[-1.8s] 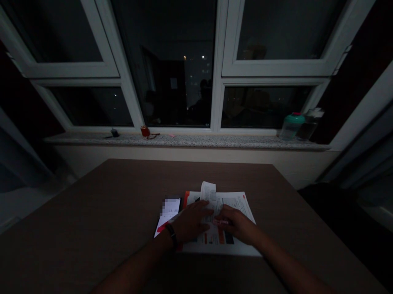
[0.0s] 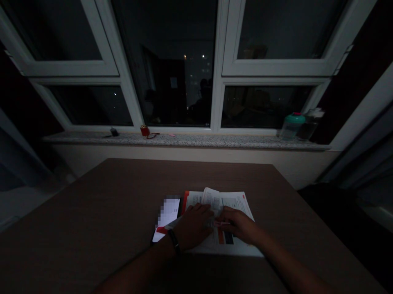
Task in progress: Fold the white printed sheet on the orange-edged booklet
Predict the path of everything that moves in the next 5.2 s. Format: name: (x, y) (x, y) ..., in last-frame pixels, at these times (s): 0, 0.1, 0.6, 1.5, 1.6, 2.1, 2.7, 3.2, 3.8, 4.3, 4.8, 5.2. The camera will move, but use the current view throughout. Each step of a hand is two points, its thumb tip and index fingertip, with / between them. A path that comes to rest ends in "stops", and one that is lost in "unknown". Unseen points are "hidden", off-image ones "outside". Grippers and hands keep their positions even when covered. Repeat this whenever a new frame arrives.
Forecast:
white printed sheet: (201, 215) (201, 215) (202, 215) (202, 220) (202, 222) (202, 222) (202, 223) (202, 229) (201, 231) (199, 239) stops
small pink tool: (222, 223) (222, 222) (223, 228) (222, 215) (222, 215) (221, 217) (221, 210) (221, 226) (221, 211) (220, 219) (222, 208) (221, 208)
right hand: (220, 226)/(221, 228) (220, 223)/(219, 223) (220, 233)/(218, 231) (220, 217)/(218, 215) (221, 218)/(218, 216) (219, 221)/(218, 219) (219, 212)/(218, 212) (218, 230)/(217, 228) (220, 213)/(218, 212) (223, 220)/(220, 222) (222, 211)/(221, 212) (222, 208)/(221, 210)

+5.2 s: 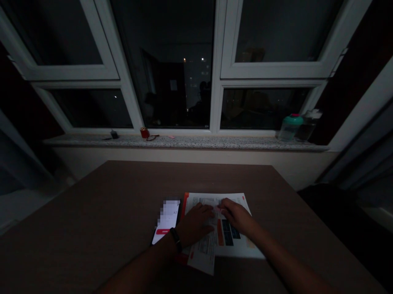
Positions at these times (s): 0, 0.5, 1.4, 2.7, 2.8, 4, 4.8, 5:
white printed sheet: (199, 240) (198, 242) (198, 243) (198, 237) (198, 237) (202, 229) (201, 223) (201, 223)
small pink tool: (221, 209) (221, 213) (221, 207) (221, 209) (220, 211) (220, 214) (220, 213) (219, 222)
left hand: (212, 230)/(216, 219) (212, 234)/(216, 221) (212, 231)/(221, 218) (212, 234)/(218, 215) (212, 234)/(218, 215) (212, 229)/(215, 210) stops
right hand: (222, 210)/(221, 211) (223, 216)/(222, 218) (222, 209)/(220, 206) (224, 208)/(222, 207) (223, 212)/(220, 212) (222, 214)/(219, 216) (221, 212)/(219, 215) (220, 222)/(220, 225)

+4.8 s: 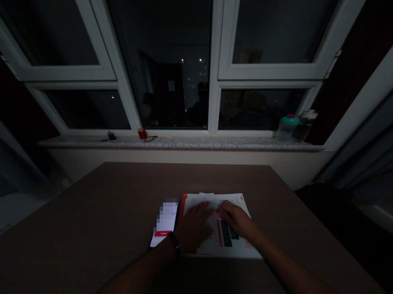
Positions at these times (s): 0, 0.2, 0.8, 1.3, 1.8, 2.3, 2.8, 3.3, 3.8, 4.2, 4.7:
white printed sheet: (200, 225) (200, 224) (202, 220) (201, 219) (201, 217) (200, 215) (200, 214) (199, 215) (200, 215) (202, 220) (205, 220)
small pink tool: (219, 214) (218, 222) (218, 219) (216, 216) (216, 220) (217, 225) (217, 230) (218, 230) (222, 220) (222, 214) (225, 215)
left hand: (211, 231)/(215, 212) (211, 230)/(214, 213) (210, 230)/(213, 211) (208, 226)/(214, 212) (209, 224)/(214, 212) (209, 225)/(214, 213) (207, 223)/(213, 211) (207, 225)/(213, 211) (209, 227)/(215, 214) (209, 227)/(216, 213) (203, 221)/(207, 204)
right hand: (220, 213)/(218, 216) (219, 223)/(219, 226) (218, 219)/(219, 222) (217, 215)/(218, 219) (217, 220)/(219, 223) (217, 223)/(218, 227) (220, 228)/(217, 229) (220, 232)/(219, 233) (225, 221)/(223, 220) (222, 216)/(223, 217) (225, 216)/(226, 217)

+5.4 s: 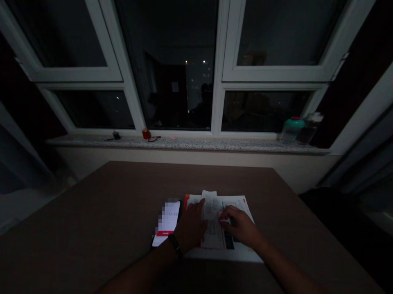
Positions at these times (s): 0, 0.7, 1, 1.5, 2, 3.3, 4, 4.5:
white printed sheet: (206, 222) (212, 222) (215, 221) (214, 223) (213, 224) (209, 247) (210, 252) (210, 251)
small pink tool: (222, 219) (224, 212) (225, 210) (231, 207) (226, 212) (224, 218) hidden hidden
left hand: (204, 222)/(206, 200) (210, 220)/(216, 204) (211, 226)/(221, 208) (214, 238)/(225, 221) (214, 236)/(223, 223) (209, 234)/(216, 219) (209, 241)/(219, 221) (208, 231)/(217, 216)
right hand: (224, 222)/(224, 223) (226, 217)/(226, 218) (226, 214)/(224, 215) (234, 212)/(233, 213) (228, 217)/(227, 217) (228, 223)/(227, 224) (235, 211)/(229, 210) (224, 222)/(215, 210)

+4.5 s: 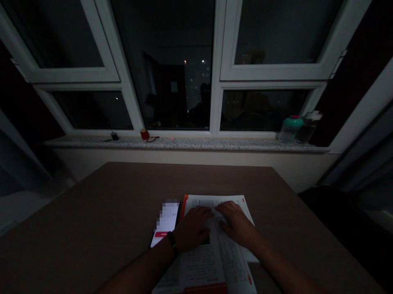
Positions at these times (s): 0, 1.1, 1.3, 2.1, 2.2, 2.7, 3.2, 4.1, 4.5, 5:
white printed sheet: (209, 252) (211, 258) (211, 258) (212, 260) (212, 259) (212, 261) (212, 261) (211, 259) stops
left hand: (207, 232)/(216, 216) (208, 221)/(212, 216) (210, 217)/(212, 217) (210, 217)/(212, 219) (209, 217)/(212, 219) (209, 220)/(212, 220) (209, 220)/(211, 221) (210, 217)/(211, 218) (210, 218)/(212, 219) (210, 214)/(211, 216)
right hand: (223, 222)/(214, 210) (219, 217)/(215, 214) (218, 217)/(214, 215) (217, 218)/(214, 218) (218, 218)/(215, 219) (218, 220)/(216, 221) (216, 221)/(214, 221) (218, 219)/(215, 218) (217, 220)/(215, 219) (218, 220)/(214, 216)

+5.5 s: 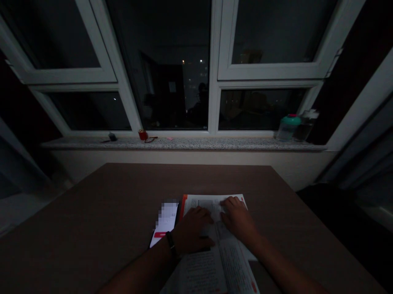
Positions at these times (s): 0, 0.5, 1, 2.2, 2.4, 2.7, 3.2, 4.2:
white printed sheet: (211, 256) (208, 246) (209, 239) (211, 234) stops
left hand: (215, 247)/(215, 226) (212, 248)/(217, 220) (210, 235)/(216, 217) (207, 228)/(215, 209) stops
right hand: (225, 213)/(220, 207) (235, 205)/(229, 202) (222, 217)/(216, 209) (219, 221)/(216, 205) stops

